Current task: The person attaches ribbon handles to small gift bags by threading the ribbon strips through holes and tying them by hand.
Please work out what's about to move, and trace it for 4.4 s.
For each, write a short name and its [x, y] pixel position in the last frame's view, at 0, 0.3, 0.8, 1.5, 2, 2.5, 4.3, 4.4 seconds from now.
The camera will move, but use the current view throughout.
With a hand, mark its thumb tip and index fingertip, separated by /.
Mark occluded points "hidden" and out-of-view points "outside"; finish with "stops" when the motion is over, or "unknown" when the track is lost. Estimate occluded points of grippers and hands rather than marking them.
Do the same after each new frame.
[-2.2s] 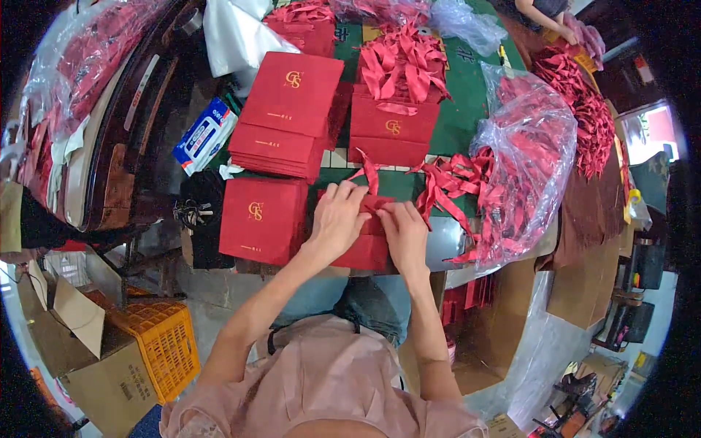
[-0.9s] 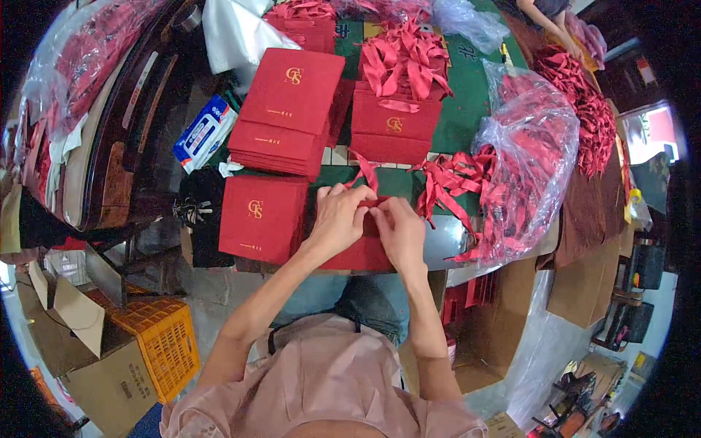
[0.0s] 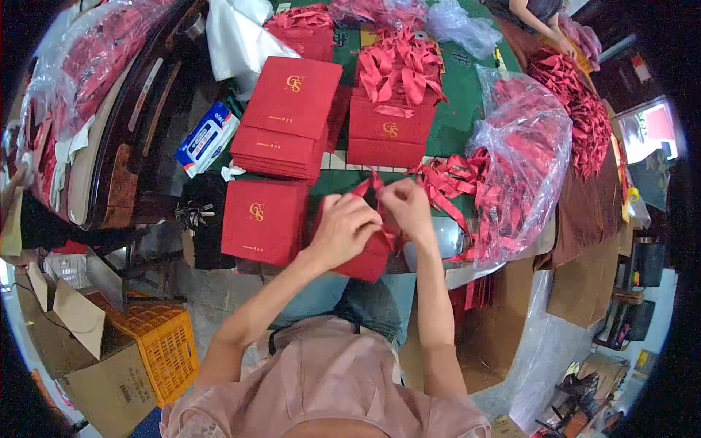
red satin ribbon: [382, 210] [378, 214] [373, 200] [358, 220] [360, 218] [367, 211] [356, 209] [355, 209]
left hand: [377, 226]/[374, 224] [368, 213]/[364, 207] [377, 226]/[365, 204] [343, 229]/[340, 226] [331, 216]/[326, 194] [340, 223]/[338, 205] [349, 217]/[342, 208] [350, 218]/[343, 209]
right hand: [382, 193]/[381, 192] [394, 205]/[401, 200] [373, 204]/[376, 203] [373, 218]/[381, 205] [353, 223]/[354, 213] [358, 220]/[363, 218] [364, 207]/[364, 195] [363, 207]/[363, 198]

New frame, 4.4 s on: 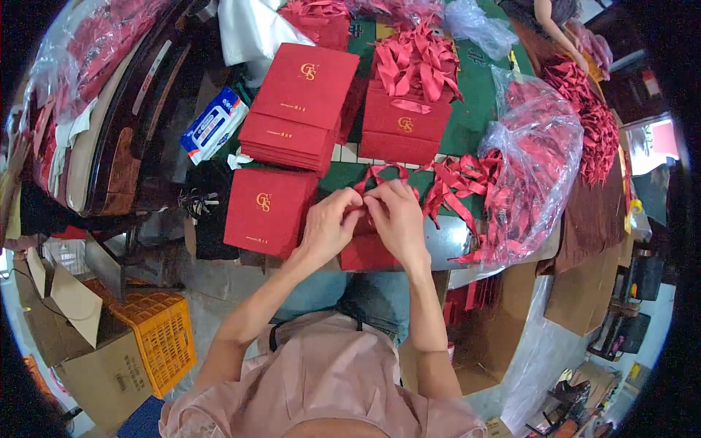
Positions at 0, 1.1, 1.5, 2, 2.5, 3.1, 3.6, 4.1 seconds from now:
red gift bag with gold logo: [370, 232] [372, 243] [371, 242] [371, 238] [377, 231] [370, 239] [403, 129] [398, 138]
red satin ribbon: [366, 204] [391, 212] [379, 212] [382, 199] [390, 187] [403, 173] [415, 84] [408, 102]
left hand: [360, 213]/[354, 204] [355, 198]/[351, 190] [357, 189]/[353, 174] [371, 191]/[369, 186] [375, 199]/[360, 175] [367, 244]/[354, 206] [397, 136]/[368, 104] [389, 142]/[355, 109]
right hand: [374, 202]/[375, 193] [392, 171]/[395, 169] [389, 188]/[396, 184] [383, 189]/[382, 183] [403, 179]/[400, 178] [425, 149]/[421, 146] [440, 182]/[439, 176] [424, 233]/[418, 226]

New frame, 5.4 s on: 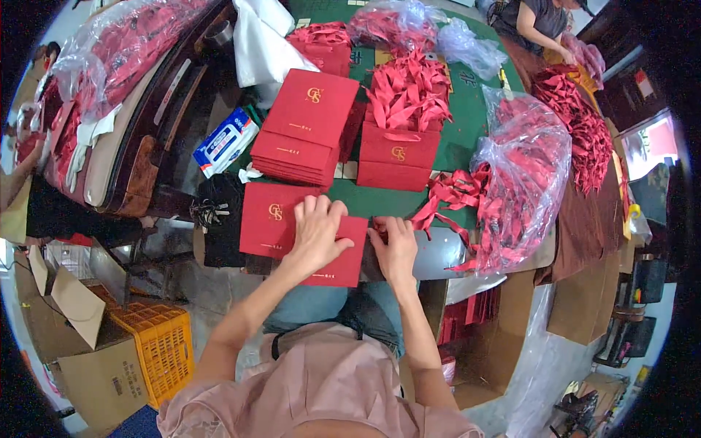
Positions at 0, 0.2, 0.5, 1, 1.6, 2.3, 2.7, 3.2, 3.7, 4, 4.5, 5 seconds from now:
red gift bag with gold logo: [329, 250] [333, 248] [338, 247] [345, 253] [355, 247] [357, 250] [357, 247] [353, 241] [356, 240] [364, 236] stops
red satin ribbon: [416, 220] [420, 219] [416, 217] [413, 216] [412, 217] [391, 236] [386, 238] [375, 207] [384, 217] [399, 234] [385, 209] [389, 205]
left hand: [348, 242]/[341, 212] [353, 241]/[347, 214] [347, 223]/[349, 219] [361, 219]/[360, 217] [368, 224]/[369, 222] [380, 238]/[375, 230] [383, 240]/[380, 234] [375, 218]/[367, 214] [386, 241]/[373, 223] [358, 267]/[360, 256] [348, 229]/[352, 219] [344, 218]/[345, 196]
right hand: [375, 230]/[381, 224] [381, 227]/[386, 226] [382, 235]/[385, 234] [376, 235]/[382, 235] [376, 231]/[382, 231] [386, 226]/[389, 226] [380, 221]/[384, 225] [397, 221]/[398, 217] [388, 215]/[387, 217] [412, 208]/[410, 213] [362, 236]/[371, 225] [368, 226]/[373, 224]

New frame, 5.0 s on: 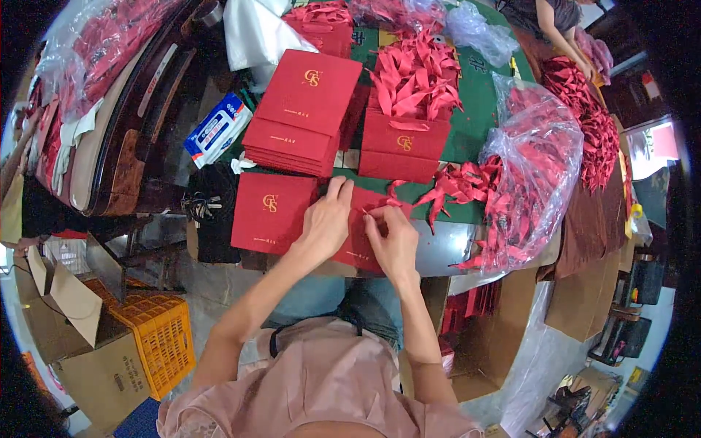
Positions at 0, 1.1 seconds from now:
left hand: [343, 210]/[344, 186] [354, 209]/[358, 202]

